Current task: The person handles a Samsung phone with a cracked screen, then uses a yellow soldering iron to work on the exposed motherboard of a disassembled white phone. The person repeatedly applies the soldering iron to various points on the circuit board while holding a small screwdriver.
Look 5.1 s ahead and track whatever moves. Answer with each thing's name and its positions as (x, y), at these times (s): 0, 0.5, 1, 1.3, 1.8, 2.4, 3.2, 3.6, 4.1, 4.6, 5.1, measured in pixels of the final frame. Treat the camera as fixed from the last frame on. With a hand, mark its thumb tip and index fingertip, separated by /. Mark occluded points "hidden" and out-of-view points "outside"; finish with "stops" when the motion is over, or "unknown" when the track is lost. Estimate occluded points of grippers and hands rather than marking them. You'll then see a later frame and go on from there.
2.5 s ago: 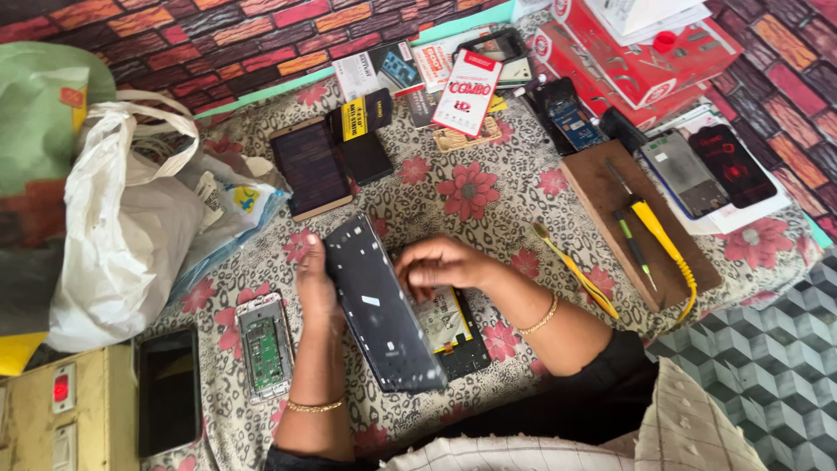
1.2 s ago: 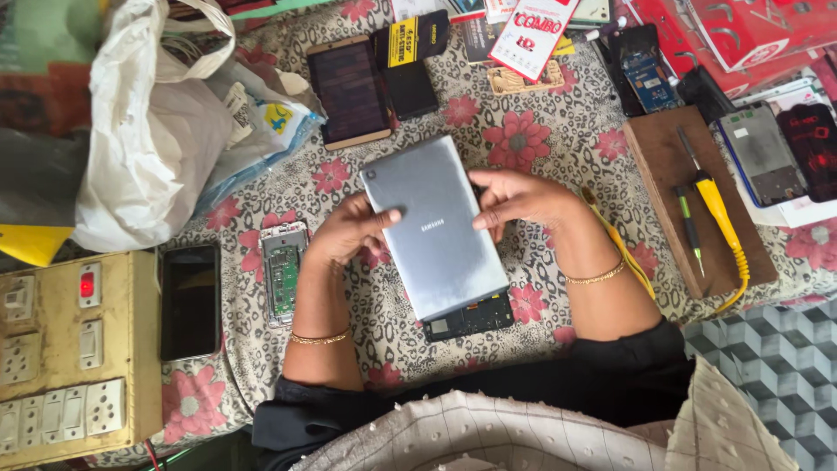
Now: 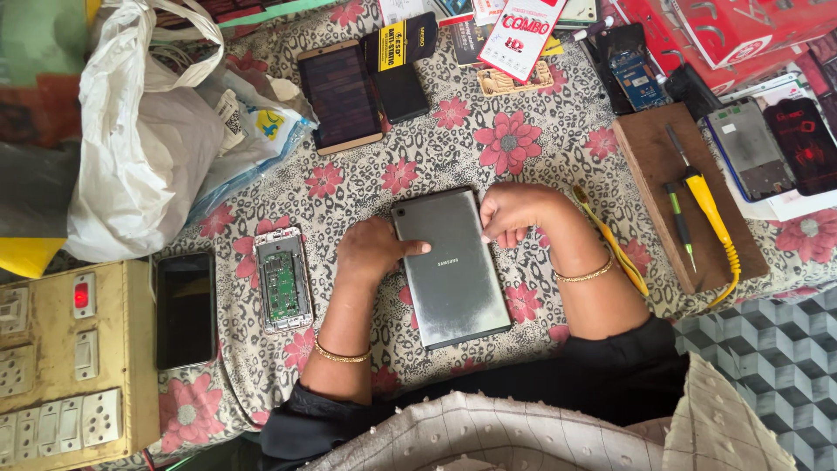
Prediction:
grey Samsung tablet with cracked screen: (450, 268) (449, 268) (451, 268) (450, 263) (449, 222) (418, 195) (406, 183) (403, 181) (388, 169) (380, 198) (422, 206)
left hand: (428, 253)/(394, 262) (409, 237)/(392, 230) (416, 235)/(387, 248) (421, 253)/(397, 260) (413, 214)/(406, 217) (383, 185)/(382, 185) (383, 199)/(366, 175) (388, 199)/(371, 167) (344, 179)/(359, 170) (335, 182)/(367, 194) (372, 186)/(389, 204)
right hand: (486, 240)/(494, 240) (480, 221)/(486, 225) (479, 223)/(486, 222) (477, 223)/(479, 212) (474, 182)/(468, 162) (456, 197)/(440, 173) (448, 207)/(445, 162) (445, 206)/(433, 160) (429, 228)/(419, 197) (414, 242)/(431, 245) (459, 183)/(454, 191)

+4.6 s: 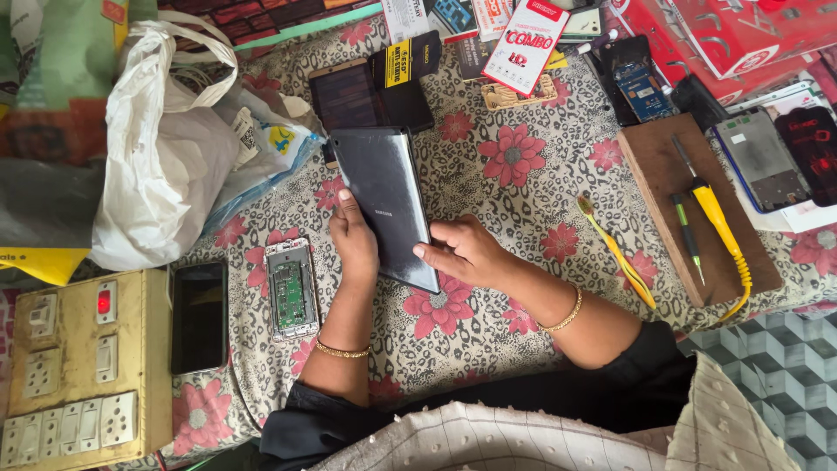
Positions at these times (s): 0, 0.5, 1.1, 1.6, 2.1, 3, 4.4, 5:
grey Samsung tablet with cracked screen: (385, 209) (425, 216) (426, 235) (437, 249) (486, 261) (420, 184) (410, 207) (417, 213)
left hand: (342, 194)/(373, 205) (376, 198)/(394, 215) (401, 218)/(403, 213) (420, 249)/(414, 238) (469, 280)/(462, 277) (417, 209)/(404, 193) (391, 200)/(384, 187) (406, 218)/(394, 188)
right hand: (415, 251)/(433, 255) (460, 193)/(456, 202) (466, 180)/(455, 176) (466, 172)/(448, 178) (489, 174)/(456, 183) (458, 174)/(450, 167) (429, 205)/(426, 192) (444, 196)/(436, 184)

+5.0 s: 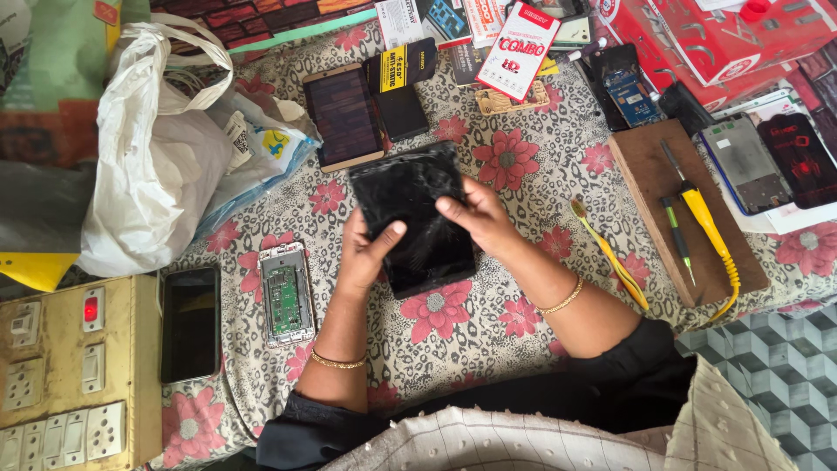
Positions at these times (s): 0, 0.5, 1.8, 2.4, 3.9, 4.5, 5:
grey Samsung tablet with cracked screen: (415, 220) (426, 226) (473, 252) (467, 235) (444, 306) (448, 288) (448, 288)
left hand: (403, 225)/(391, 195) (411, 222)/(402, 198) (446, 265)/(424, 237) (465, 279)/(429, 236) (442, 360)/(414, 335) (431, 353)/(426, 338) (419, 356)/(425, 340)
right hand: (442, 203)/(433, 191) (447, 186)/(442, 188) (492, 225)/(499, 190) (470, 246)/(498, 199) (454, 362)/(469, 318) (465, 343)/(479, 310) (468, 341)/(479, 309)

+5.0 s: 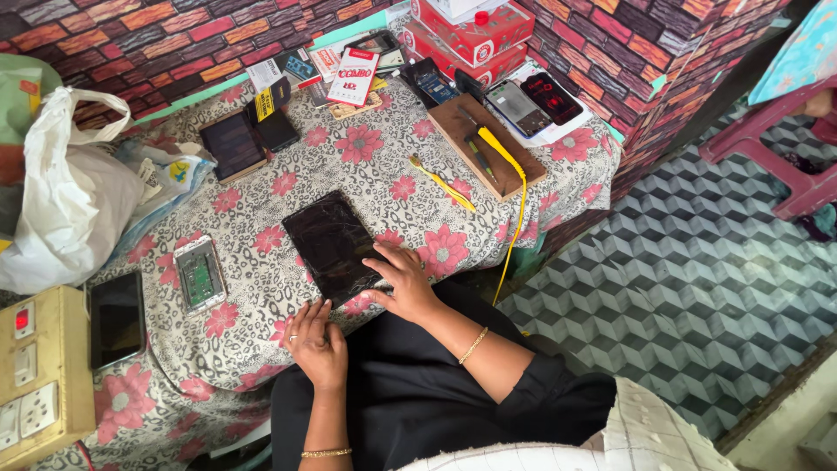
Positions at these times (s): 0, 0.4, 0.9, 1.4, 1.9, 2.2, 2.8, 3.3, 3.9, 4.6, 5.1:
yellow toothbrush: (443, 183) (443, 183) (443, 183) (443, 183) (443, 183) (443, 183) (312, 155) (288, 157) (329, 174) (439, 142) (443, 153)
left hand: (327, 321)/(329, 303) (326, 319)/(329, 310) (327, 319)/(330, 313) (328, 319)/(328, 309) (334, 321)/(333, 311) (322, 312)/(325, 304) (357, 254)/(315, 226) (342, 255)/(309, 232) (338, 261)/(306, 231) (339, 252)/(316, 235) (339, 254)/(316, 239)
right hand: (365, 294)/(366, 260) (365, 288)/(384, 237) (367, 285)/(369, 281) (358, 295)/(355, 279) (347, 268)/(340, 256) (386, 237)/(384, 224) (382, 219)/(365, 200) (351, 228)/(337, 206) (368, 219)/(370, 200) (462, 178)/(460, 168) (474, 172)/(479, 148)

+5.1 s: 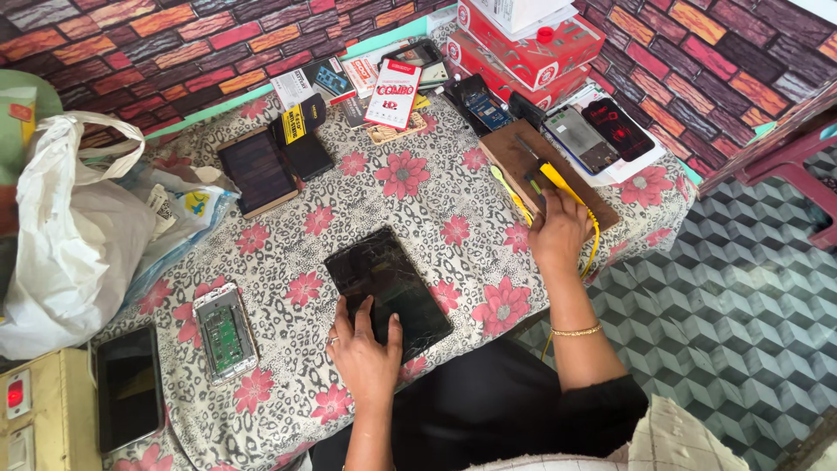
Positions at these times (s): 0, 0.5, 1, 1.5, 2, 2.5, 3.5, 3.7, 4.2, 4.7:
grey Samsung tablet with cracked screen: (388, 296) (391, 293) (387, 298) (426, 284) (436, 281) (473, 248) (464, 243) stops
white phone with exposed green circuit board: (225, 332) (225, 332) (225, 332) (225, 332) (230, 331) (241, 333) (390, 284) stops
left hand: (393, 317)/(366, 299) (377, 322)/(349, 298) (397, 335)/(365, 308) (438, 352)/(412, 303) (278, 349)/(223, 342) (281, 352)/(198, 355) (412, 333)/(384, 309) stops
right hand: (538, 215)/(545, 189) (529, 219)/(553, 178) (402, 318)/(406, 274) (420, 324)/(424, 263) (412, 319)/(425, 260) (444, 280)/(464, 226) (428, 286)/(415, 263) (428, 293)/(407, 279) (439, 281)/(422, 260) (439, 252)/(428, 231)

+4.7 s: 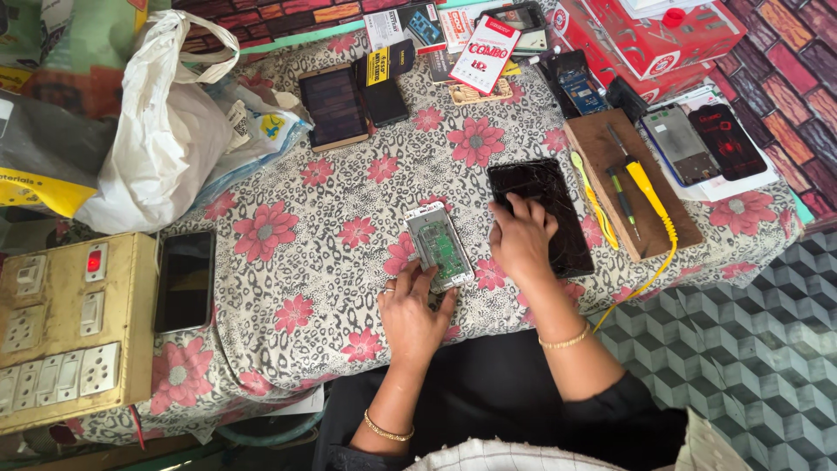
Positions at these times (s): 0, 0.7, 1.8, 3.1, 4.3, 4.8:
white phone with exposed green circuit board: (439, 246) (438, 250) (446, 246) (452, 244) (456, 244) (458, 248)
left hand: (453, 292)/(432, 269) (455, 291)/(433, 268) (451, 297)/(430, 266) (462, 294)/(440, 273) (461, 291)/(454, 279) (458, 292)/(443, 279)
right hand: (496, 228)/(491, 204) (484, 198)/(486, 196) (489, 260)/(481, 252) (474, 268)/(472, 258) (472, 255)/(485, 256) (511, 225)/(517, 233)

